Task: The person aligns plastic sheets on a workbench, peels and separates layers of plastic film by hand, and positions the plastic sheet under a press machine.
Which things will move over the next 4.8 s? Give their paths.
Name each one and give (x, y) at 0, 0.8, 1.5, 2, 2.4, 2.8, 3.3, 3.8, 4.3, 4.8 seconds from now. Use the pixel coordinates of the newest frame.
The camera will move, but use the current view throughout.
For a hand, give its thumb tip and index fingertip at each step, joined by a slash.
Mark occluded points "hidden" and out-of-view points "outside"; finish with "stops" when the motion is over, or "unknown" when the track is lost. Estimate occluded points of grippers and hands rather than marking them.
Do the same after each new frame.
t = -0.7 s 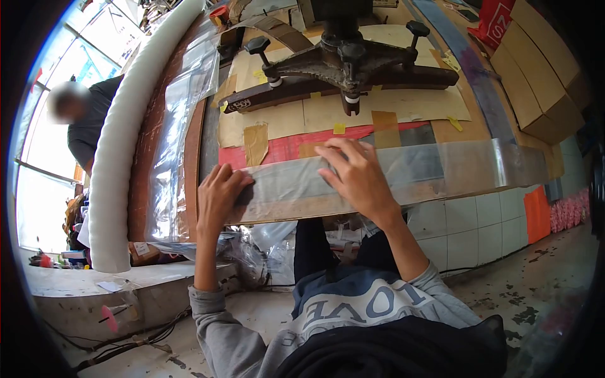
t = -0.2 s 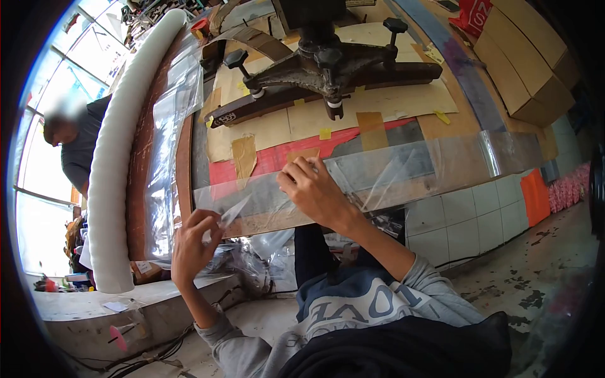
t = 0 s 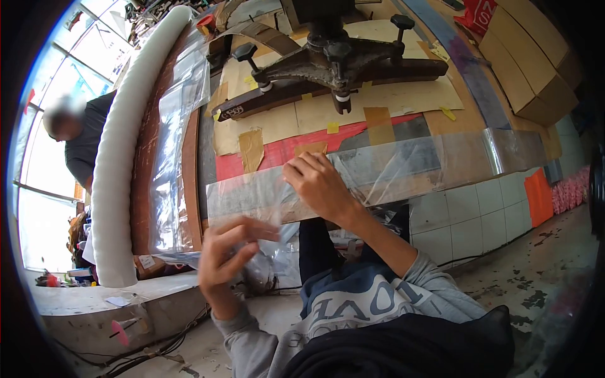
clear plastic sheet: (350, 178) (430, 173) (411, 143) (400, 144) (381, 182) (377, 196) (375, 188) (365, 179) stops
left hand: (259, 240)/(254, 244) (386, 207)/(373, 157) (417, 179)/(373, 132) (409, 216)/(418, 169) (373, 220)/(351, 180) (359, 204)/(359, 173) (360, 199)/(350, 170) (339, 168)/(332, 144) (333, 158)/(333, 141) (330, 157)/(331, 137)
right hand: (292, 180)/(291, 172) (494, 139)/(493, 137) (442, 84)/(435, 75) (427, 102)/(418, 81) (404, 164)/(402, 148) (383, 144)/(379, 130) (379, 145)/(376, 132) (367, 126)/(367, 116) (368, 123)/(367, 114) (367, 121)/(367, 110)

